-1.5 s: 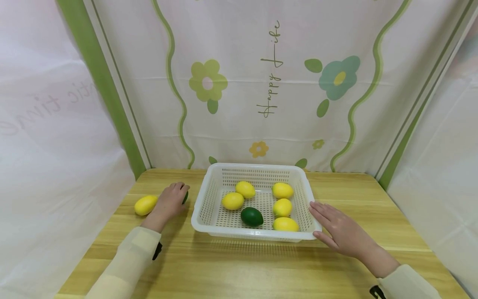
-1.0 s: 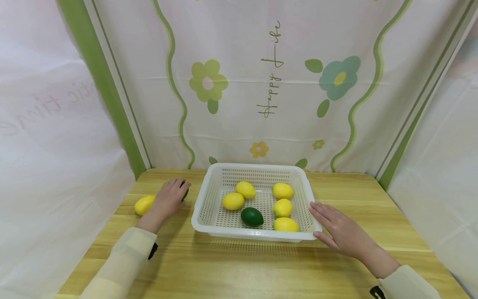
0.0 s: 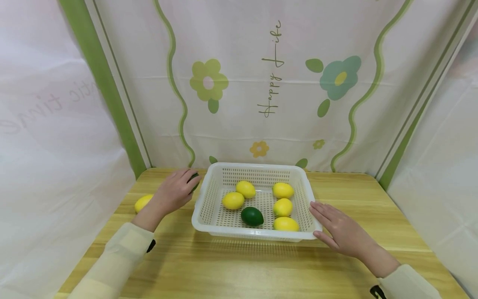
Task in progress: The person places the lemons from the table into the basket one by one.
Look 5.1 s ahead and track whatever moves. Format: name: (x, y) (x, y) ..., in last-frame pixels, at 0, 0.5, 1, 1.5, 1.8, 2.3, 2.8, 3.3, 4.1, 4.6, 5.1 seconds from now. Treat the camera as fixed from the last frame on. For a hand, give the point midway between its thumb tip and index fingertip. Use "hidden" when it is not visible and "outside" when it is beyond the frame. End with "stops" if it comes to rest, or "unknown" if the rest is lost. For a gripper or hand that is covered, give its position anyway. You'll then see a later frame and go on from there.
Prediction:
dark green lemon: (192, 183) (201, 183) (210, 185) (217, 189) (220, 191) (222, 195) (222, 199) (221, 202) (220, 203) (232, 218) (232, 218)
left hand: (194, 183) (205, 184) (214, 189) (222, 194) (224, 195) (227, 199) (227, 202) (227, 206) (226, 207) (226, 205) (224, 203)

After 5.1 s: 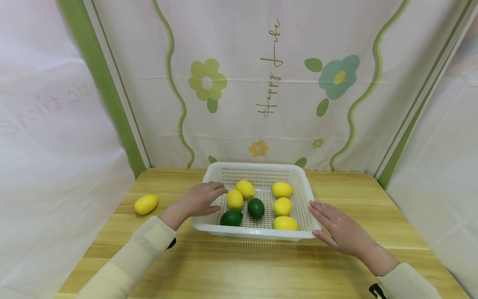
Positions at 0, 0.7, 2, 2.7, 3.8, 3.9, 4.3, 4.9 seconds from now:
left hand: (223, 202) (216, 197) (183, 188) (164, 187) (153, 195) (153, 195) (154, 198) (154, 202)

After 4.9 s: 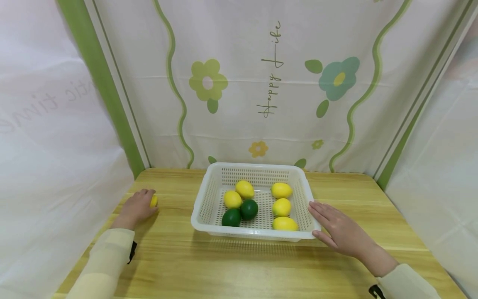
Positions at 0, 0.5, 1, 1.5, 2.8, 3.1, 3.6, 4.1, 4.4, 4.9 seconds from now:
yellow lemon: (152, 201) (152, 201) (153, 201) (153, 201) (155, 196) (159, 195) (168, 192) (178, 188) (183, 185) (192, 185)
left hand: (153, 202) (152, 203) (151, 204) (151, 203) (155, 197) (159, 196) (167, 192) (177, 187) (182, 185) (190, 184)

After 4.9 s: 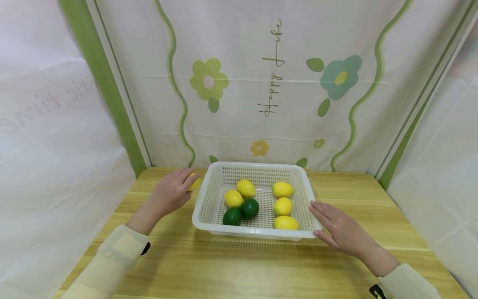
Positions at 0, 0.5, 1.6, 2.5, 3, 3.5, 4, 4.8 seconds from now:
yellow lemon: (193, 184) (201, 183) (221, 190) (225, 197) (225, 199) (225, 202) (225, 204) (223, 206)
left hand: (191, 183) (202, 184) (223, 192) (226, 201) (226, 203) (228, 206) stops

